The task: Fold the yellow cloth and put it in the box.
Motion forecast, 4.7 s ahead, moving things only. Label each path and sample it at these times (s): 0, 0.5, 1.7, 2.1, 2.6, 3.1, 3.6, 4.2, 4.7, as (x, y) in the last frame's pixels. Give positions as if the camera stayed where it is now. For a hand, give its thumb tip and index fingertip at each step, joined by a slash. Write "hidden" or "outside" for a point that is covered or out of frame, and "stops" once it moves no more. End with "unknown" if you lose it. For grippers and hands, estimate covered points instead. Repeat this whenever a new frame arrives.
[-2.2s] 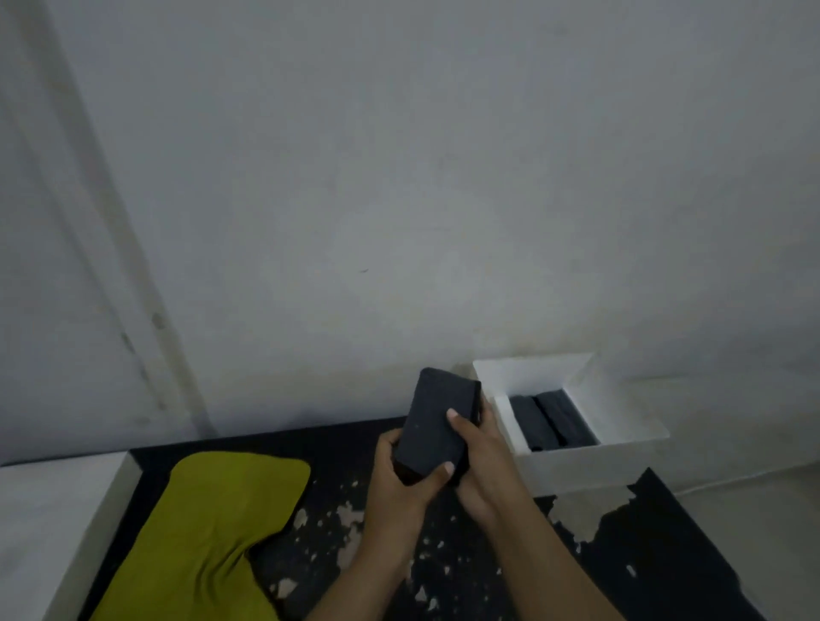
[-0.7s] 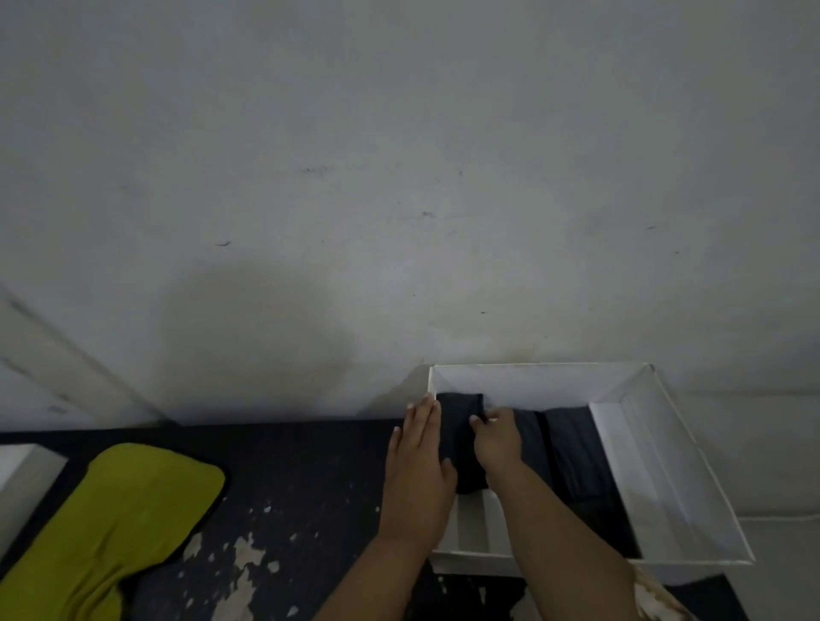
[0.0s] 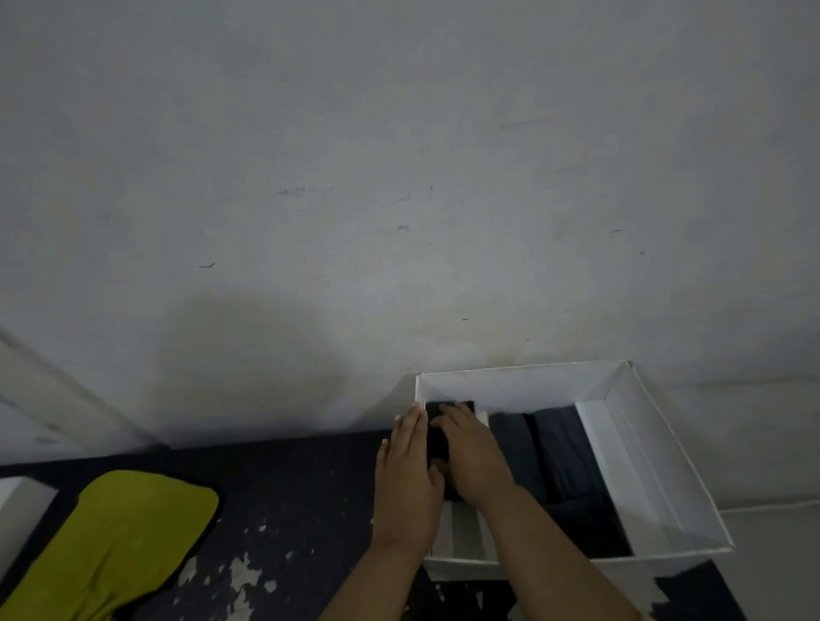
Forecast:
folded dark gray cloth: (445, 439) (451, 437) (476, 430) stops
yellow cloth with gray backing: (109, 551) (109, 551) (109, 551) (109, 551) (116, 593) (97, 599) (92, 575) (169, 500) (206, 514)
left hand: (426, 461)/(417, 402) (428, 460)/(419, 400) (158, 549)/(179, 532) outside outside outside outside outside outside
right hand: (433, 454)/(428, 418) (429, 474)/(433, 412) (245, 528)/(233, 523) outside outside outside (22, 610)/(23, 586) (108, 404)/(110, 380) (219, 587)/(210, 570)

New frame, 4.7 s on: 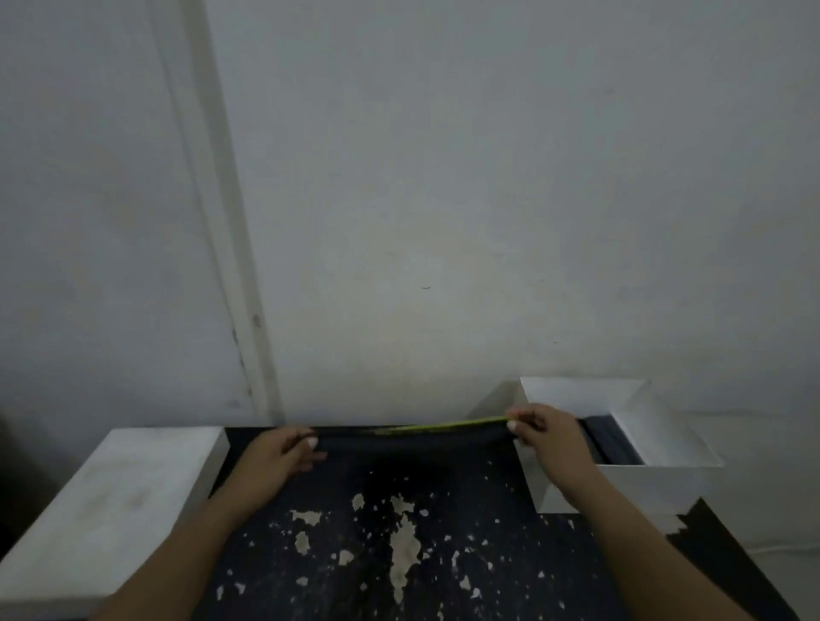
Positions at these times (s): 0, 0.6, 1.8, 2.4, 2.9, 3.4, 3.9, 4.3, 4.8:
yellow cloth with gray backing: (413, 439) (399, 563) (402, 537) (402, 538) (403, 540) (404, 548) (405, 545) (404, 548) (419, 548)
left hand: (312, 441)/(322, 443) outside (341, 488)/(336, 480) (322, 574)/(327, 579) (364, 485)/(372, 479) (380, 493)/(381, 490) (372, 487)/(371, 481) (352, 481)/(354, 485) (462, 493)/(471, 484)
right hand: (509, 423)/(502, 417) (498, 620)/outside (485, 494)/(494, 480) (479, 608)/(471, 592) (447, 491)/(442, 482) (448, 506)/(443, 494) (450, 491)/(447, 488) (472, 498)/(465, 498) (472, 562)/(486, 558)

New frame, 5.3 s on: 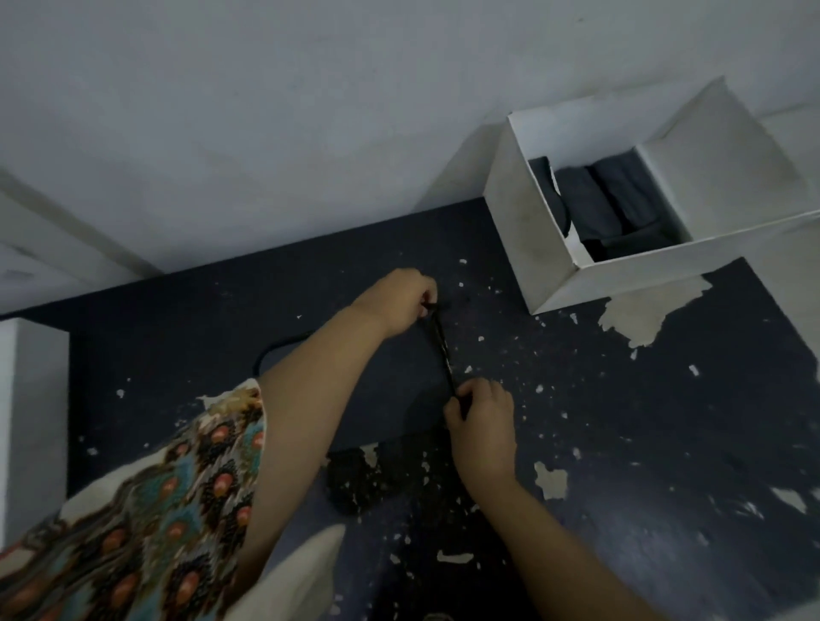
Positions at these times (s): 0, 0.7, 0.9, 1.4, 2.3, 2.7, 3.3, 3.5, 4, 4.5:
yellow cloth with gray backing: (384, 387) (308, 389) (308, 390) (308, 393) (300, 406) (303, 429) (312, 428) (306, 436) (310, 426) (313, 422)
left hand: (417, 308)/(426, 305) (247, 346)/(265, 350) (259, 352)/(266, 347) (273, 355)/(272, 339) (254, 373)/(259, 356) (274, 454)/(267, 456) (287, 478)/(296, 439) (287, 457)/(292, 406) (294, 459)/(281, 390) (301, 461)/(289, 426)
right hand: (456, 396)/(455, 394) (278, 472)/(267, 456) (271, 474)/(267, 450) (268, 465)/(272, 460) (335, 345)/(318, 340) (359, 449)/(339, 436) (356, 472)/(343, 440) (345, 438)/(308, 402) (344, 430)/(326, 389) (309, 435)/(309, 411)

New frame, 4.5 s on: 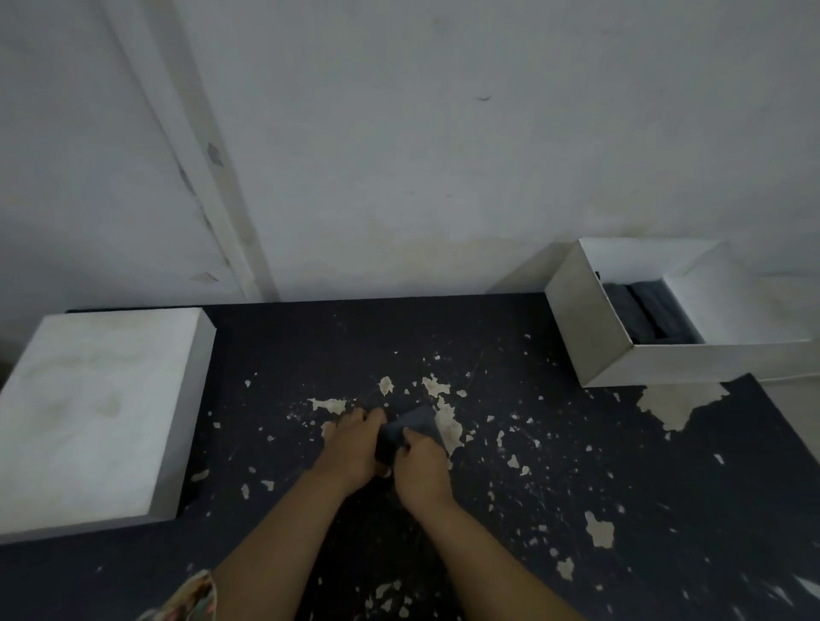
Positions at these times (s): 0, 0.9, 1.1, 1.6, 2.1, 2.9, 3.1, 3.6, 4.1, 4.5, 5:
yellow cloth with gray backing: (407, 433) (557, 363) (634, 329) (712, 281) (643, 292) (596, 338) (593, 338) (598, 337) (613, 332) (603, 342) (605, 339)
left hand: (393, 465)/(388, 433) (540, 389)/(548, 362) (607, 311)/(615, 319) (685, 268)/(670, 235) (617, 279)/(604, 250) (603, 288)/(599, 258) (606, 287)/(600, 258) stops
right hand: (407, 441)/(403, 425) (571, 363)/(556, 344) (646, 326)/(631, 307) (718, 269)/(702, 252) (646, 279)/(633, 265) (607, 337)/(593, 339) (608, 345)/(599, 339) (613, 352)/(604, 332) (621, 331)/(609, 295) (617, 356)/(580, 315) (614, 351)/(580, 313)

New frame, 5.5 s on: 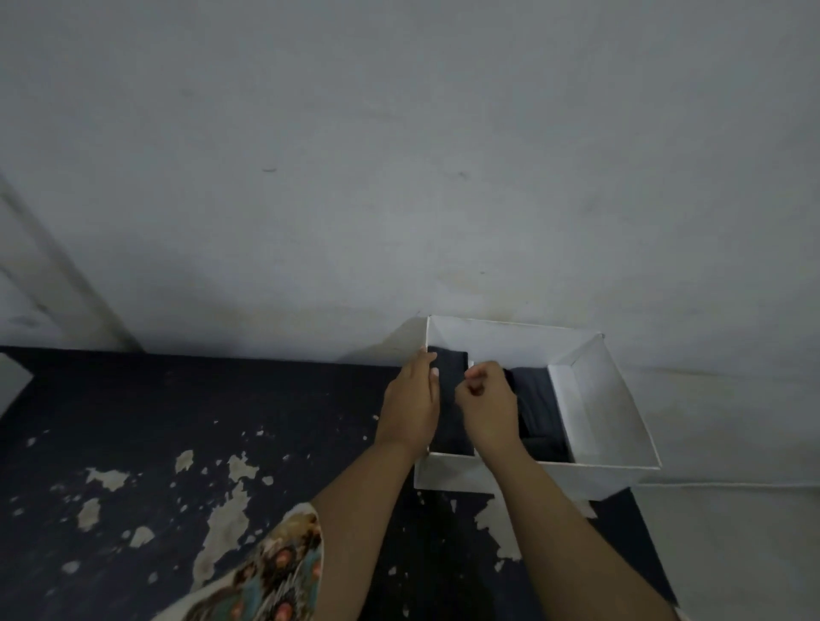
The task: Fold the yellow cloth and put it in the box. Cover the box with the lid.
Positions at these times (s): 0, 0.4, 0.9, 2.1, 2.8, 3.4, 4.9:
white box lid: (12, 380) (12, 380) (12, 380) outside (122, 372) (340, 309) (535, 345)
left hand: (435, 367)/(438, 360) (284, 382)/(300, 372) outside outside outside (127, 524)/(161, 424) (434, 396)/(432, 362)
right hand: (462, 386)/(463, 377) (333, 381)/(333, 366) outside outside (24, 420)/(118, 393) (334, 414)/(345, 399) (732, 438)/(717, 433)

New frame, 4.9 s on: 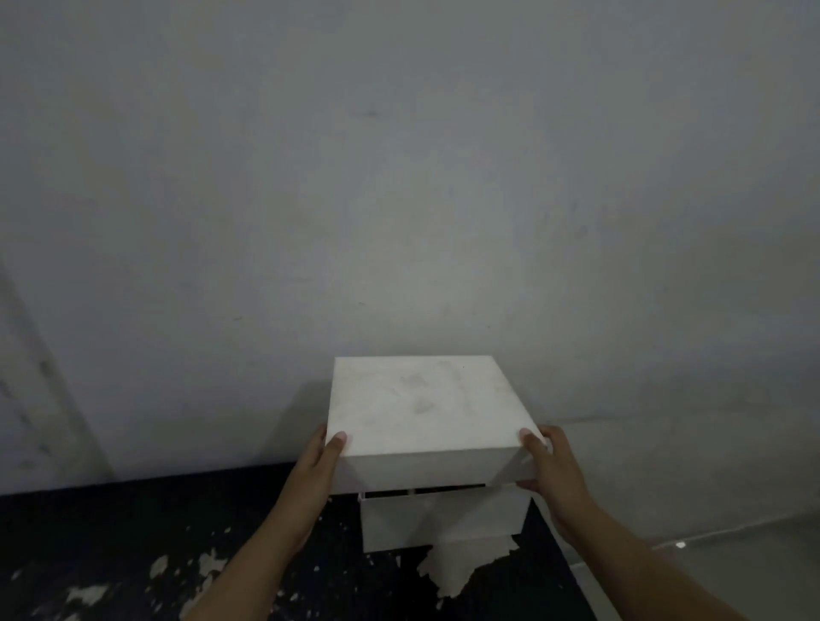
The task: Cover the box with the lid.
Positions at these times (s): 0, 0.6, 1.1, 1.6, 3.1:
white box lid: (428, 406) (455, 409) (456, 411) (457, 413) (448, 442)
left hand: (341, 431)/(343, 416) (381, 423)/(382, 417) (381, 438)/(381, 430) (381, 444)/(384, 432) (395, 488)/(384, 462)
right hand: (523, 428)/(524, 430) (527, 420)/(526, 426) (526, 426)/(527, 428) (510, 439)/(525, 429) (504, 492)/(503, 456)

